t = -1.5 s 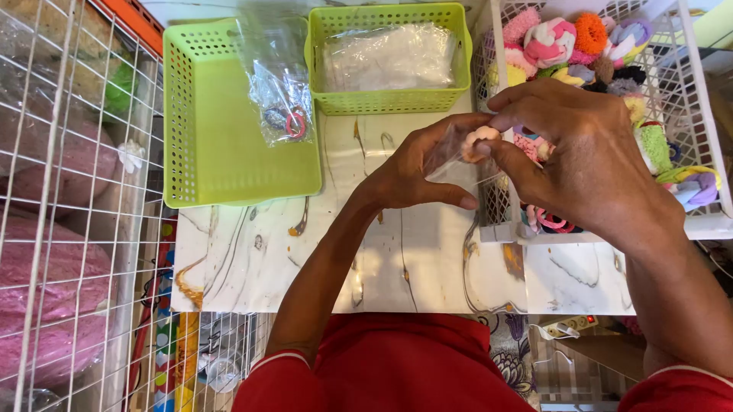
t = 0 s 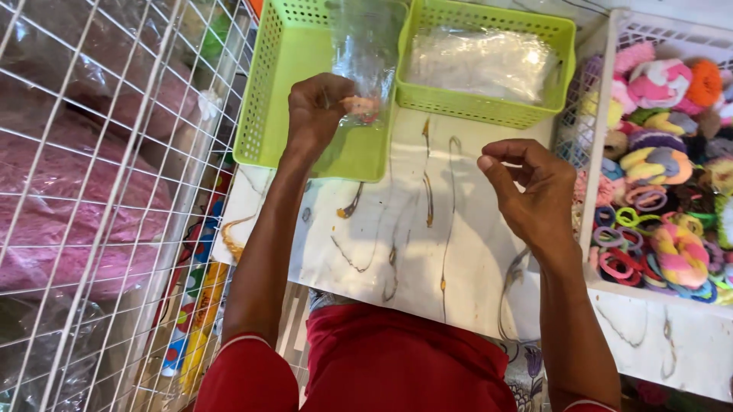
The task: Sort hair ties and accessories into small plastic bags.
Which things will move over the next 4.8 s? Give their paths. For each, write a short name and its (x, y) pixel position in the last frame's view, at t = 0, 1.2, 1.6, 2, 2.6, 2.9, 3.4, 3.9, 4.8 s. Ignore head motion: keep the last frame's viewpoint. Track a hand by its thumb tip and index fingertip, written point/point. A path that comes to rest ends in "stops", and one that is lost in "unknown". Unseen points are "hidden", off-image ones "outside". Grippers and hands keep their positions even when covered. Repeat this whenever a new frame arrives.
peach hair tie: (360, 106) (353, 106) (352, 111) (361, 123) stops
small clear plastic bag: hidden (473, 57) (475, 48) (504, 56) (508, 171) (530, 196) (550, 196) (560, 187) (578, 189)
left hand: (359, 99)/(351, 91) (361, 115)/(322, 66) (362, 123)/(322, 75) (345, 123)/(300, 80) (489, 172)/(495, 159) (506, 205)/(509, 185) (529, 189)/(527, 177) (535, 209)/(547, 175) (547, 245)/(603, 176)
right hand: (485, 160)/(489, 150) (461, 88)/(494, 48) (481, 66)/(498, 49) (503, 79)/(521, 65) (534, 168)/(549, 131) (575, 183)/(573, 170) (586, 197)/(599, 175) (574, 195)/(576, 190) (573, 218)/(557, 207)

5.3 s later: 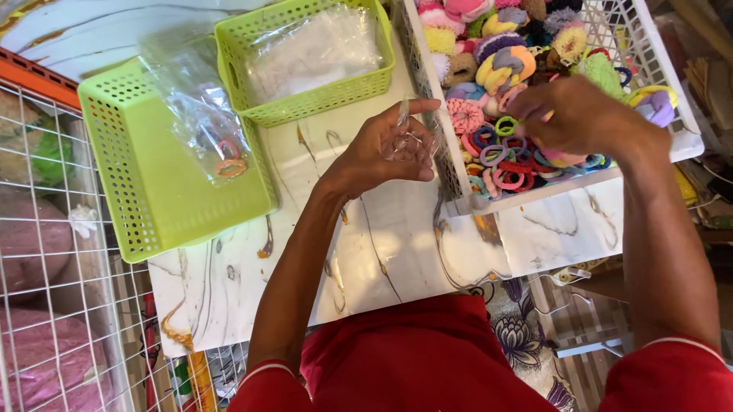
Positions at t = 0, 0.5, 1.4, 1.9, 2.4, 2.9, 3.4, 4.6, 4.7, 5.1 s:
small clear plastic bag: (409, 140) (420, 138) (433, 128) (463, 126) (385, 145) (325, 159) (332, 157) (220, 145) (224, 140) (231, 133)
mint teal hair tie: hidden (485, 149) (506, 126) (512, 94) (370, 151) (320, 185) (333, 180) (226, 176) (235, 170) (246, 168)
left hand: (430, 179)/(439, 106) (440, 179)/(450, 108) (455, 173)/(468, 100) (485, 172)/(497, 104) (411, 182)/(411, 122) (329, 172)/(319, 122) (329, 151)/(311, 110) (210, 172)/(214, 162) (219, 169)/(220, 158) (253, 169)/(189, 134)
right hand: (519, 131)/(510, 113) (523, 104)/(518, 98) (525, 126)/(513, 114) (533, 95)/(524, 76) (409, 144)/(382, 122) (358, 169)/(353, 157) (368, 170)/(369, 156) (347, 175)/(348, 166) (346, 183)/(346, 174) (350, 208)/(352, 200)

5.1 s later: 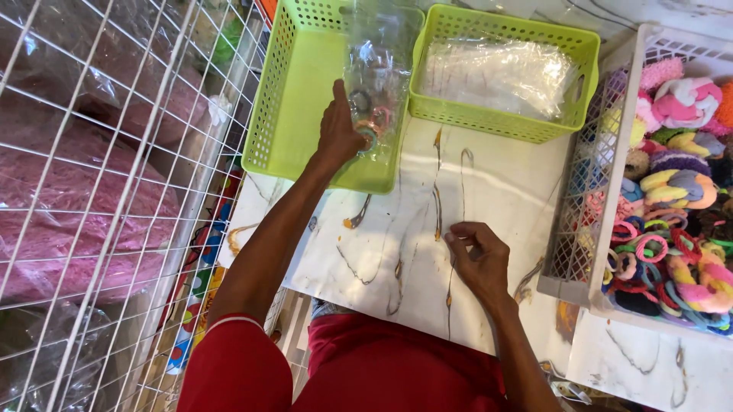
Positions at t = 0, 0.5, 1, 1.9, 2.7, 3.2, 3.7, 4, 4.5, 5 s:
small clear plastic bag: (373, 101) (376, 80) (375, 83) (379, 101) stops
mint teal hair tie: (365, 138) (372, 114) (368, 121) (366, 140) stops
small clear plastic bag: hidden hidden hidden (485, 73) (521, 101) (510, 181) (511, 181) (525, 182) (519, 199) (542, 216)
left hand: (369, 142)/(338, 80) (376, 119)/(345, 66) (383, 137)/(328, 72) (384, 144)/(318, 78) (446, 128)/(389, 70) (494, 182)/(493, 164) (508, 204)/(513, 160) (496, 192)/(517, 171) (486, 197)/(510, 188) (529, 279)/(581, 198)
right hand: (447, 235)/(451, 229) (451, 234)/(453, 233) (472, 198)/(475, 193) (507, 89)/(540, 50) (535, 126)/(533, 133) (535, 201)/(557, 178) (551, 193)/(552, 187) (546, 205)/(539, 193) (546, 217)/(540, 206) (545, 250)/(523, 234)

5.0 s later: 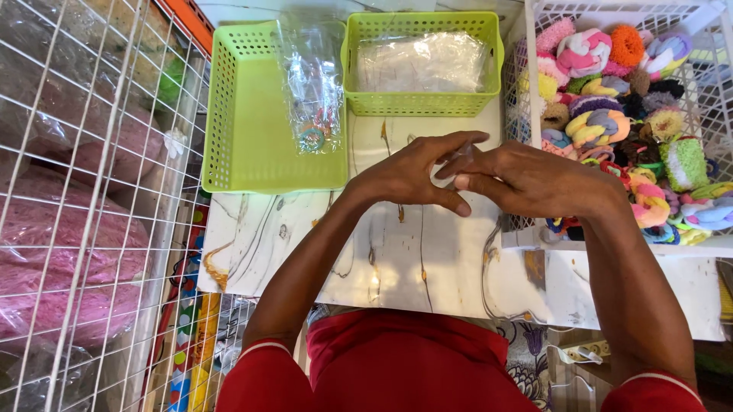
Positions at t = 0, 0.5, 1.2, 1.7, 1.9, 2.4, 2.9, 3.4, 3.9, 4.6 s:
small clear plastic bag: (456, 158) (490, 182) (534, 181) (548, 171) (544, 175) (506, 157) (465, 153) (438, 148) (438, 134) (316, 129)
light blue hair tie: hidden hidden hidden (644, 175) (660, 157) (533, 146) (462, 161) (450, 178) (438, 165) (316, 157)
left hand: (464, 217)/(486, 136) (509, 220)/(526, 163) (556, 223)/(577, 172) (573, 217)/(596, 166) (567, 224)/(593, 169) (519, 206)/(539, 139) (483, 201)/(496, 150) (464, 161)/(477, 114) (429, 161)/(435, 142) (310, 160)/(309, 146)
right hand: (456, 180)/(444, 177) (534, 188)/(512, 171) (577, 223)/(592, 218) (671, 180)/(660, 167) (704, 161)/(689, 142) (584, 153)/(542, 127) (504, 152)/(472, 125) (470, 173)/(481, 139) (454, 157)/(457, 151) (415, 173)/(415, 165)

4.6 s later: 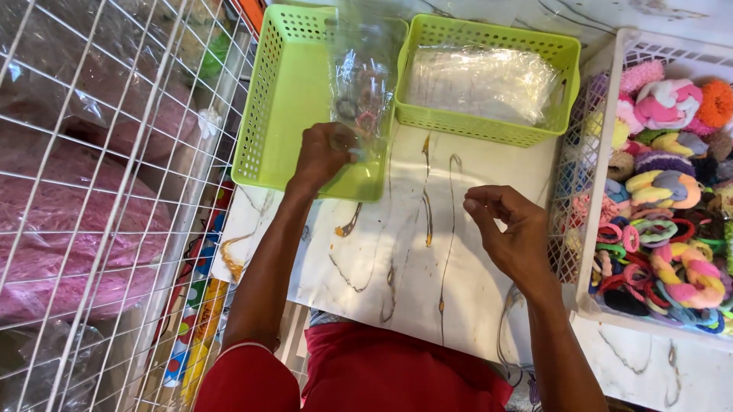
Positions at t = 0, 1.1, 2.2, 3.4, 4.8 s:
small clear plastic bag: (362, 120) (361, 90) (355, 118) stops
light blue hair tie: (359, 153) (358, 119) hidden hidden (358, 149)
small clear plastic bag: hidden hidden (485, 79) (488, 78) (472, 144)
left hand: (352, 156)/(354, 141) (359, 128)/(331, 74) (446, 101)/(451, 71) (445, 77)/(459, 61) (466, 158)/(466, 146)
right hand: (470, 204)/(471, 194) (458, 236)/(460, 227) (475, 246)/(478, 237) (485, 222)/(488, 211) (507, 160)/(531, 140)

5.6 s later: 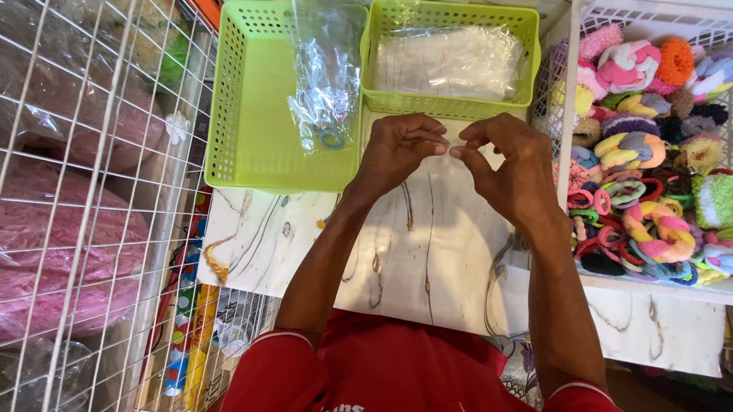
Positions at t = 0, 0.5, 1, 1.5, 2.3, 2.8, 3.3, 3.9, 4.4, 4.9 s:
small clear plastic bag: (450, 143) (459, 134) (466, 124) (466, 125) (505, 139) (541, 138) (544, 136) (514, 124) (490, 124) (499, 109)
pale green hair tie: (622, 192) (622, 192) (622, 192) (622, 192) (622, 192) (622, 192) (678, 166) (565, 101) (489, 127) (487, 134)
left hand: (443, 146)/(443, 135) (452, 134)/(448, 128) (459, 131)/(458, 120) (455, 139)/(465, 127) (521, 186)/(555, 121) (559, 183)/(584, 127) (556, 181)/(582, 127) (522, 166)/(542, 106) (505, 163)/(516, 110) (505, 135)/(511, 102)
right hand: (456, 149)/(467, 135) (476, 127)/(481, 123) (484, 122)/(486, 119) (472, 142)/(467, 124) (515, 151)/(511, 151) (699, 162)/(698, 150) (691, 175)/(700, 169) (608, 99)/(593, 81) (530, 123)/(506, 85) (531, 106)/(527, 86)

